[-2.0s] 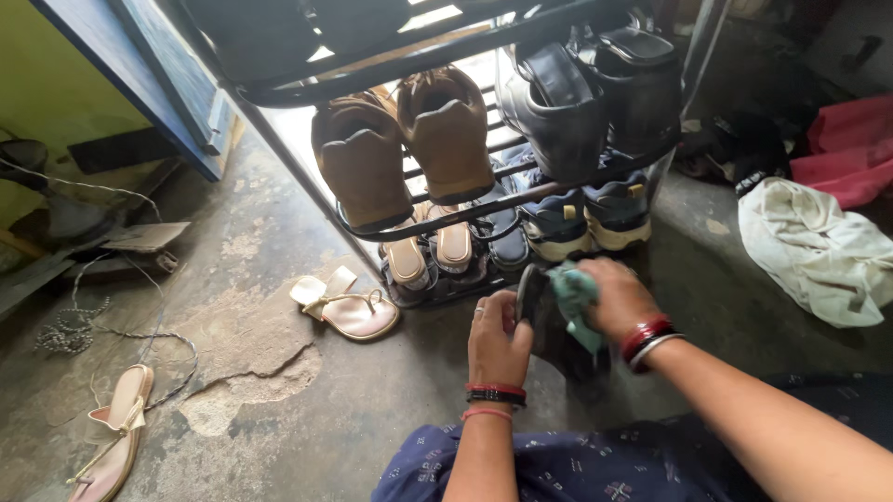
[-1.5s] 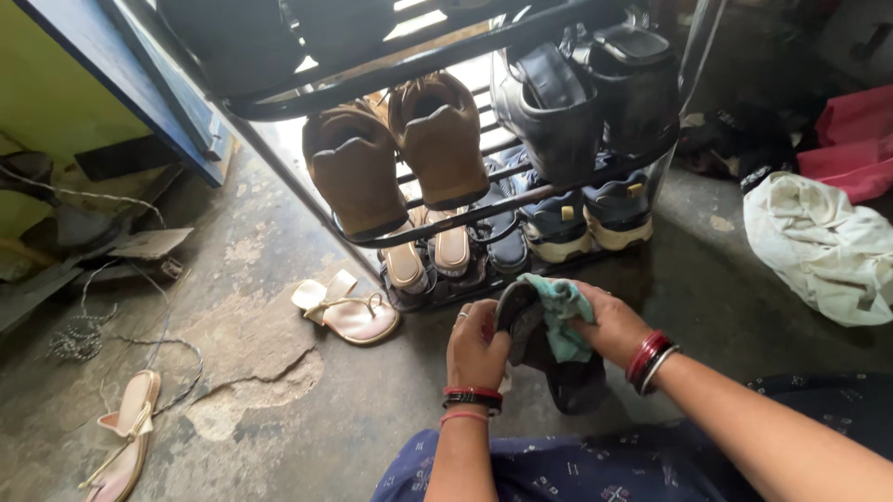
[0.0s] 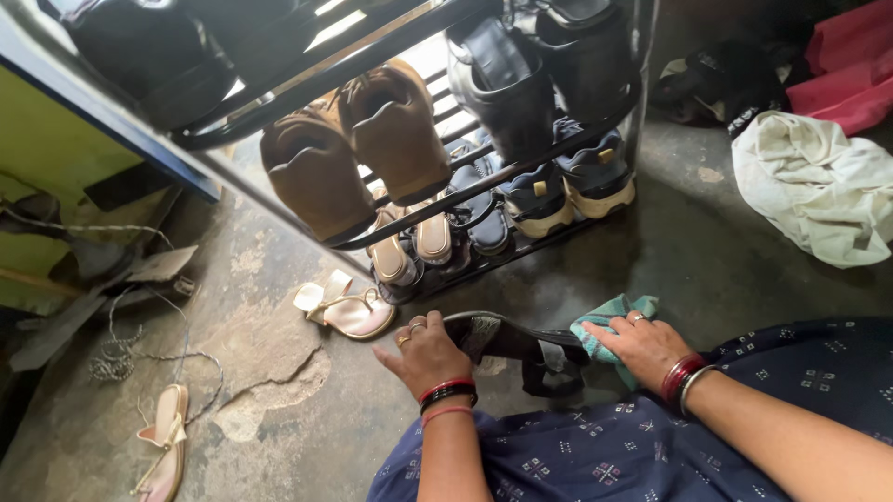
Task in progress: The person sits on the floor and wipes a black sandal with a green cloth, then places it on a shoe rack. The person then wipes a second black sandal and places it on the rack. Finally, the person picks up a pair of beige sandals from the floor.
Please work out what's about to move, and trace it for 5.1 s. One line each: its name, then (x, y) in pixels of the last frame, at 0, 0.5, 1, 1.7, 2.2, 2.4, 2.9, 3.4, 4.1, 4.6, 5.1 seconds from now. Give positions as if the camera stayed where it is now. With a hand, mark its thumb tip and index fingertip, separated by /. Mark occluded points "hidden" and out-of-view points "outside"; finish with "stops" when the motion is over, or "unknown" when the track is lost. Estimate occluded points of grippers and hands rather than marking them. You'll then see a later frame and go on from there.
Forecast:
black sandal with glittery strap: (516, 349) (512, 335) (513, 332) (522, 307) (479, 337) (453, 326) (465, 325) (480, 330) (489, 329) (474, 332) (503, 337)
green cloth: (611, 329) (620, 325) (615, 330) (553, 255) (476, 306) (524, 341) (499, 304) (589, 333) (540, 320) (521, 339) (544, 353)
left hand: (440, 343)/(438, 320) (536, 366)/(532, 337) (566, 354)/(551, 354) (496, 296)/(511, 304) (430, 303)/(464, 294) (395, 308)/(441, 308) (411, 299)/(431, 302) (444, 300)/(433, 284) (455, 318)/(460, 307) (448, 317)/(454, 295) (472, 310)/(476, 290)
right hand: (624, 344)/(582, 319) (613, 345)/(586, 328) (618, 342)/(588, 313) (554, 266)/(557, 212) (512, 340)/(458, 314) (559, 365)/(508, 349) (523, 324)/(505, 278) (604, 325)/(585, 302) (564, 329)/(532, 307) (513, 333)/(492, 310) (527, 326)/(512, 312)

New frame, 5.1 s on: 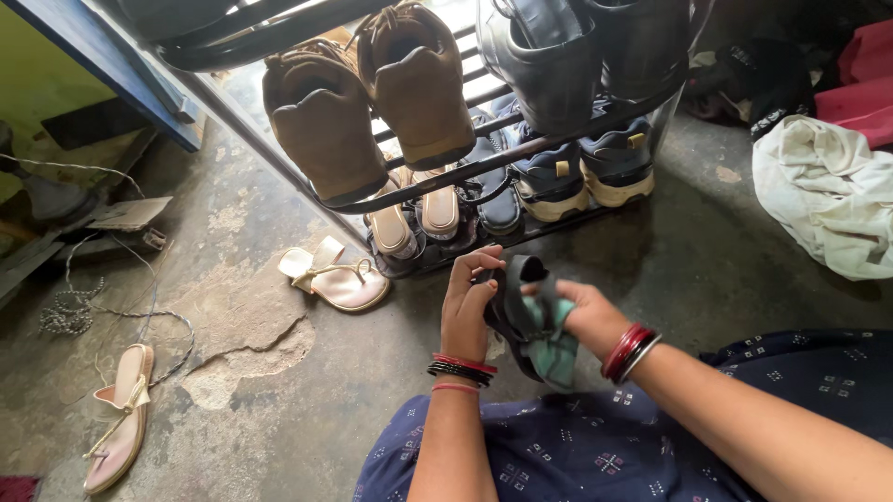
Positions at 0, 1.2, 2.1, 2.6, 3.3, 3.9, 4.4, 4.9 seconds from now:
black sandal with glittery strap: (520, 318) (535, 331) (537, 290) (550, 301) (561, 323) (563, 325) (565, 328) (572, 329)
green cloth: (553, 337) (568, 350) (666, 288) (639, 290) (640, 334) (633, 333) (631, 341) (642, 337)
left hand: (489, 287)/(495, 266) (514, 289)/(502, 270) (500, 325)/(492, 315) (569, 353)/(547, 325) (547, 376)/(548, 349) (554, 369)/(559, 359) (559, 368)/(562, 357) (566, 365)/(570, 354)
right hand: (538, 309)/(523, 294) (585, 367)/(553, 373) (674, 291)/(675, 273) (630, 274)/(647, 235) (589, 313)/(591, 304) (588, 306)/(586, 283) (582, 322)/(569, 281) (609, 313)/(585, 269)

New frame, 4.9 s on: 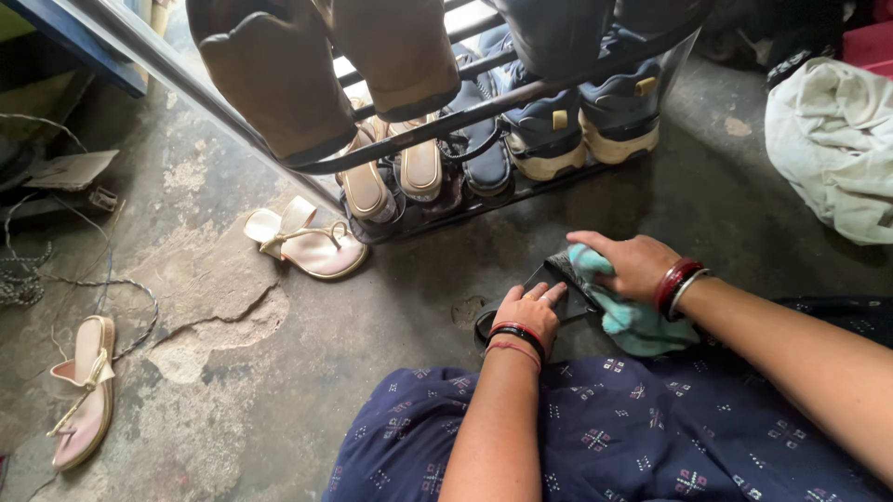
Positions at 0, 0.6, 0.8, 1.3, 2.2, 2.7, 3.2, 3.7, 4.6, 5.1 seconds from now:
black sandal with glittery strap: (555, 296) (552, 293) (552, 295) (518, 273) (524, 308) (534, 303) (547, 316) (539, 311) (542, 315) (536, 311)
green cloth: (628, 304) (609, 254) (615, 258) (675, 272) (584, 257) (585, 269) (606, 285) (597, 288) stops
left hand: (548, 332)/(552, 320) (543, 331)/(546, 321) (539, 332)/(542, 323) (558, 304)/(529, 291) (494, 315)/(464, 315) (521, 294)/(498, 284) (524, 286)/(504, 291) (482, 302)/(489, 293) (482, 307)/(489, 294) (486, 297)/(485, 289)
right hand: (595, 279)/(572, 233) (607, 279)/(584, 231) (631, 289)/(585, 272) (698, 276)/(663, 253) (607, 268)/(590, 238) (587, 296)/(554, 270) (590, 328)/(556, 312) (593, 325)/(558, 320) (596, 333)/(572, 334) (552, 328)/(540, 314)

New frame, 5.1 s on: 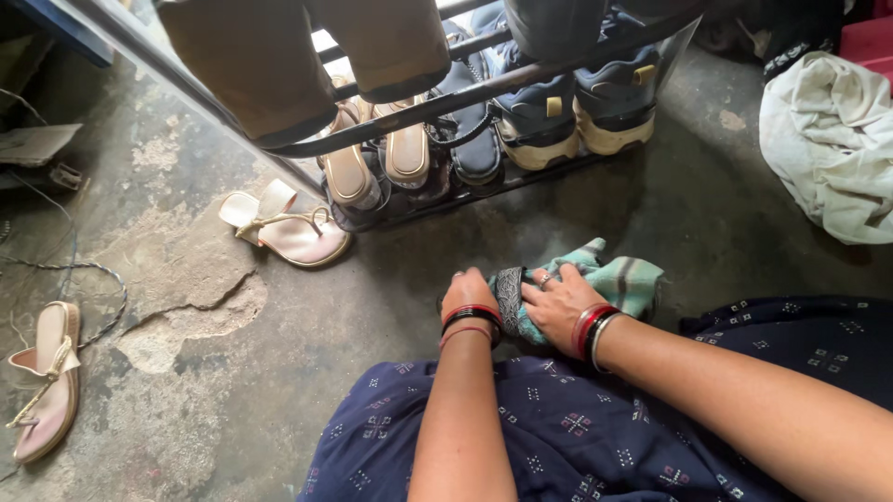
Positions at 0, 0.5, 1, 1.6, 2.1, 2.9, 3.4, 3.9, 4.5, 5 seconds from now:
black sandal with glittery strap: (527, 305) (542, 300) (571, 294) (563, 305) (562, 304) (575, 289) (575, 260) (543, 272) (521, 298) (521, 285)
green cloth: (592, 289) (598, 291) (664, 276) (665, 292) (664, 291) (735, 237) (690, 255) stops
left hand: (478, 290)/(477, 282) (481, 284)/(482, 287) (540, 305)/(543, 297) (530, 305)/(535, 295) (527, 305)/(535, 293) (547, 302)/(549, 303) (533, 255)/(537, 252) (482, 243)/(492, 230) (484, 300)/(462, 289) (481, 268)/(460, 268)
right hand: (543, 323)/(532, 308) (579, 315)/(570, 281) (679, 312)/(626, 283) (649, 318)/(626, 293) (642, 310)/(620, 284) (653, 256)/(661, 208) (650, 253)/(640, 252) (604, 268)/(585, 273) (564, 302)/(569, 288) (571, 326)/(564, 306)

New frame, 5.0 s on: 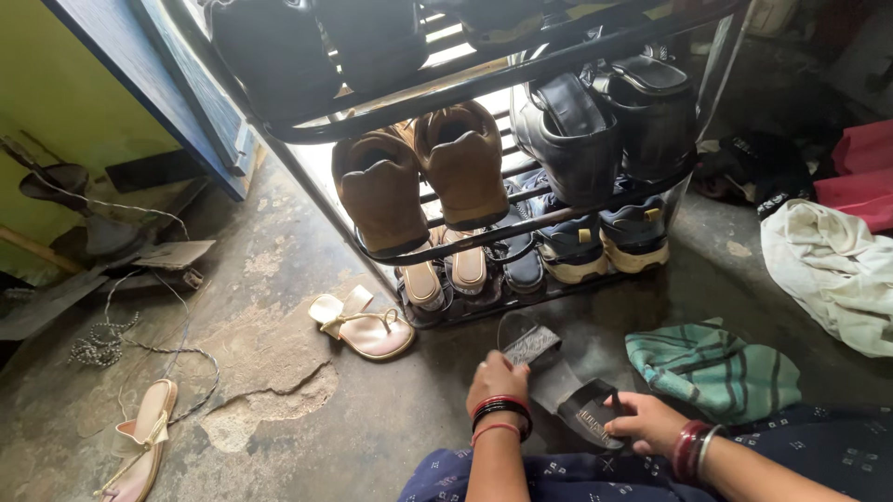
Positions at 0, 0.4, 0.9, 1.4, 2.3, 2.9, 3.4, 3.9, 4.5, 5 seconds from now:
black sandal with glittery strap: (561, 382) (530, 268) (520, 259) (510, 248) (501, 244) stops
green cloth: (712, 371) (712, 371) (712, 371) (712, 371) (712, 371) (712, 371) (712, 371) (712, 371) (714, 369) (653, 339)
black sandal with glittery strap: hidden hidden hidden hidden outside outside outside (514, 404) (605, 376) (591, 368)
left hand: (525, 364)/(505, 363) (476, 321)/(466, 330) (485, 311)/(472, 316) (486, 315)/(472, 320) (259, 442)/(236, 459) outside (227, 495)/outside (521, 346)/(512, 336) (592, 397)/(576, 384) (577, 410)/(582, 389)
right hand: (610, 426)/(601, 407) (554, 291)/(552, 283) (528, 261)/(530, 259) (527, 250)/(530, 243) (358, 403)/(355, 394) (294, 447)/(295, 433) (347, 406)/(344, 397) (561, 315)/(548, 311) (660, 402)/(648, 347) (620, 366)/(604, 327)

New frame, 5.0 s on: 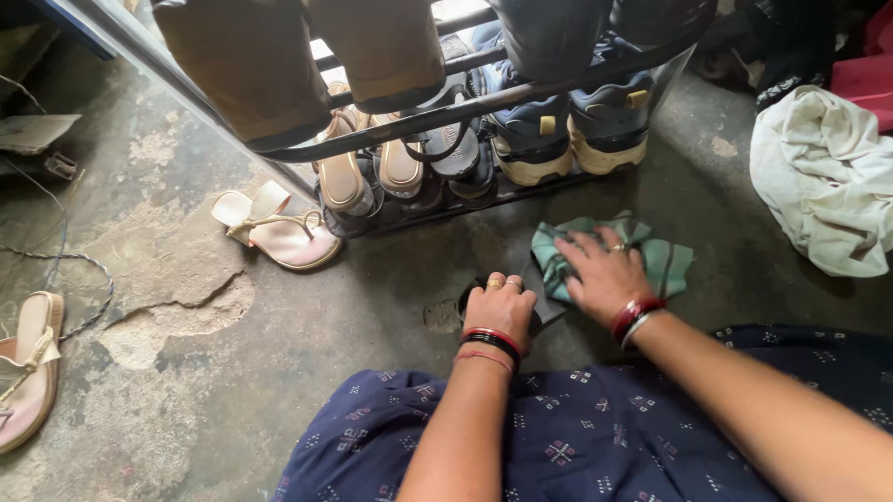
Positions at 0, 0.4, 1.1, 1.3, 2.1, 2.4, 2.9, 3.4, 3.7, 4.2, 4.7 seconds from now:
green cloth: (611, 258) (609, 274) (610, 282) (602, 297) (653, 240) (660, 240) (662, 279) (646, 281) (614, 288) (595, 327) (617, 315)
black sandal with glittery strap: (537, 289) (528, 285) (528, 275) (528, 275) (538, 285) (545, 286) (525, 266) (531, 292) (515, 282) (510, 301) (515, 300)
left hand: (521, 330)/(528, 308) (517, 345)/(515, 307) (521, 334)/(516, 301) (521, 331)/(514, 300) (513, 333)/(517, 305) (521, 342)/(518, 308) (542, 302)/(511, 295) (533, 266)/(510, 265) (493, 307)/(471, 276) (485, 307)/(476, 272) (486, 320)/(477, 275)
right hand: (572, 284)/(561, 241) (577, 297)/(562, 277) (562, 294)/(546, 271) (560, 309)/(535, 284) (626, 260)/(580, 258) (637, 265)/(595, 269) (676, 273)/(645, 250) (663, 270)/(639, 244) (625, 284)/(601, 250) (589, 326)/(578, 304) (604, 301)/(600, 278)

